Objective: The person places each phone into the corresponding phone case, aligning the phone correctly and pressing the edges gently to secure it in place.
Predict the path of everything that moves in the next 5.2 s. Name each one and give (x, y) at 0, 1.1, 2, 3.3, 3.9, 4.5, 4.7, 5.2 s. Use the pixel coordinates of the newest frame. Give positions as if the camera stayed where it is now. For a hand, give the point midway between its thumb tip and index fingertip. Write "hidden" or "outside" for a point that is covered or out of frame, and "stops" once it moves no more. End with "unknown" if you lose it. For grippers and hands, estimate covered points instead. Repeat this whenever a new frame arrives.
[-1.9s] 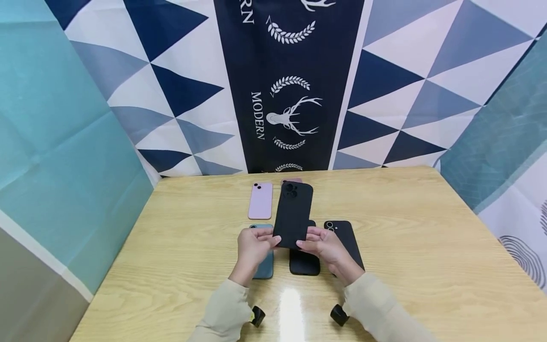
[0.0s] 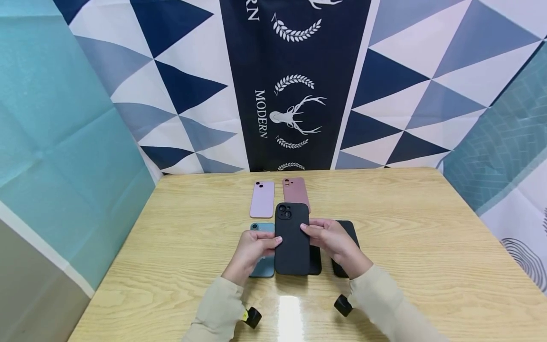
black phone in black case: (292, 238) (293, 249) (296, 255) (293, 254) (294, 252) (292, 243) (291, 242) (290, 233)
left hand: (289, 237) (291, 231) (295, 236) (284, 222) (287, 226) (289, 235) (289, 233) (287, 225)
right hand: (309, 225) (306, 232) (313, 222) (309, 234) (305, 239) (303, 231) (304, 229) (307, 234)

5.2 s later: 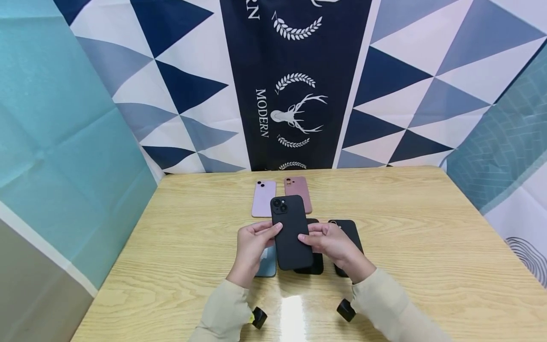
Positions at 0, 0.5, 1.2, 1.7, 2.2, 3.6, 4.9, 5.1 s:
black phone in black case: (291, 233) (297, 231) (324, 211) (337, 196) (335, 194) (336, 196) stops
left hand: (288, 224) (289, 227) (280, 245) (277, 248) stops
right hand: (308, 233) (312, 231) (339, 211) (353, 197) (349, 196) (351, 191) (312, 199) (318, 198)

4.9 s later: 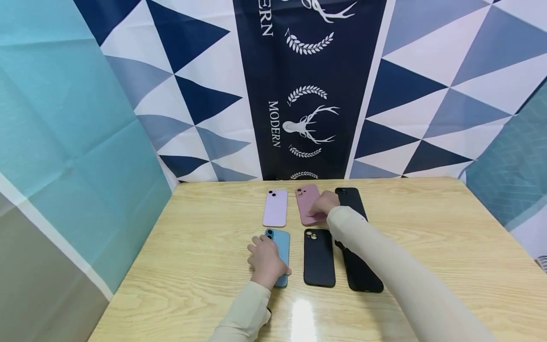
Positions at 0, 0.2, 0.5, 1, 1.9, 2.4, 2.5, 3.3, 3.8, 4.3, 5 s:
light blue phone: (278, 256) (279, 255) (275, 257) (271, 249) (276, 238) (282, 240) (282, 240) (282, 246) (281, 247) hidden hidden
pink phone case: (309, 204) (311, 205) (317, 204) (321, 208) (311, 228) (307, 233) (306, 235) (300, 241) (298, 243) (296, 240) (291, 231)
left hand: (288, 258) (288, 259) (277, 250) (270, 242) (272, 235) (279, 236) (282, 237) (291, 238) (291, 239) (292, 235) (288, 229)
right hand: (323, 209) (330, 208) (336, 205) (340, 211) (330, 237) (326, 242) (325, 243) (320, 245) (317, 247) (315, 249) (313, 256)

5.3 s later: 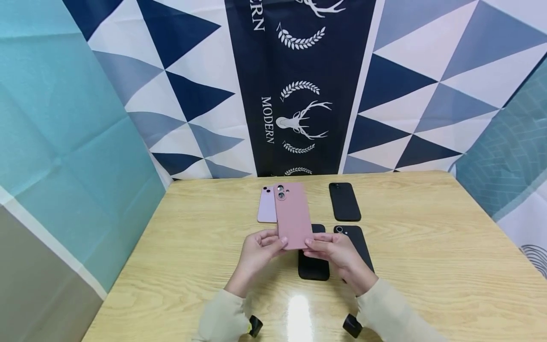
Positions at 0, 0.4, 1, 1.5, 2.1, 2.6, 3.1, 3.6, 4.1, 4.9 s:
pink phone case: (293, 216) (292, 218) (297, 223) (299, 238) (295, 247) (300, 257) (300, 263) (296, 266) (296, 269) (288, 255)
left hand: (292, 235) (291, 241) (296, 246) (299, 247) (292, 240) (298, 249) (299, 247) (293, 235) (292, 239) (281, 227)
right hand: (313, 240) (311, 243) (315, 231) (313, 239) (307, 244) (313, 229) (313, 234) (309, 238) (310, 231) (307, 257)

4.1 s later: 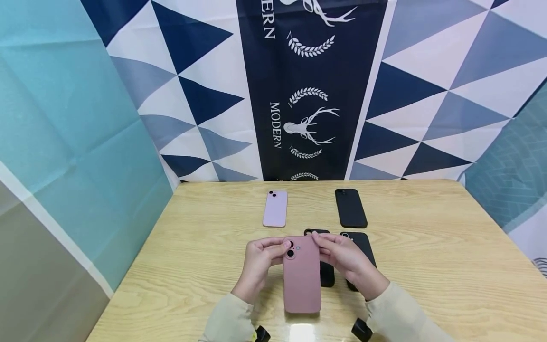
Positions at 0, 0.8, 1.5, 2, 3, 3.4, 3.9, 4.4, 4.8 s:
pink phone case: (302, 274) (293, 260) (296, 250) (312, 227) (311, 200) (314, 202) (313, 194) stops
left hand: (298, 243) (287, 231) (289, 219) (292, 208) (291, 218) (291, 216) stops
right hand: (316, 236) (312, 262) (317, 256) (331, 230) (337, 206) (340, 207) (340, 210) (332, 254) (324, 265)

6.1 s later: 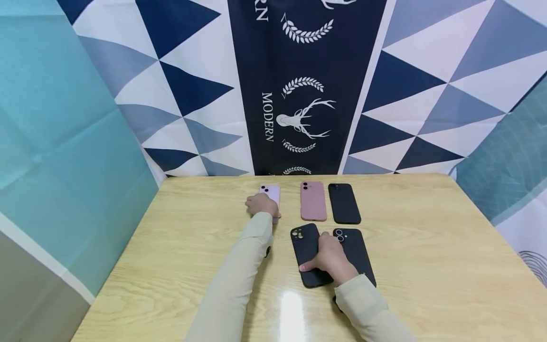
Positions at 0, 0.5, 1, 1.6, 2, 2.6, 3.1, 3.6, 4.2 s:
lilac phone: (270, 199) (269, 201) (268, 205) (284, 208) (291, 222) (294, 228) stops
black phone case: (310, 255) (306, 259) (314, 251) (318, 231) (313, 230) (312, 231) stops
left hand: (280, 208) (278, 208) (271, 208) (283, 211) (293, 223) (301, 233) (302, 237) (302, 236) (306, 234)
right hand: (320, 256) (321, 252) (332, 244) (340, 229) (338, 228) (338, 231) (334, 234) (334, 233) (335, 229)

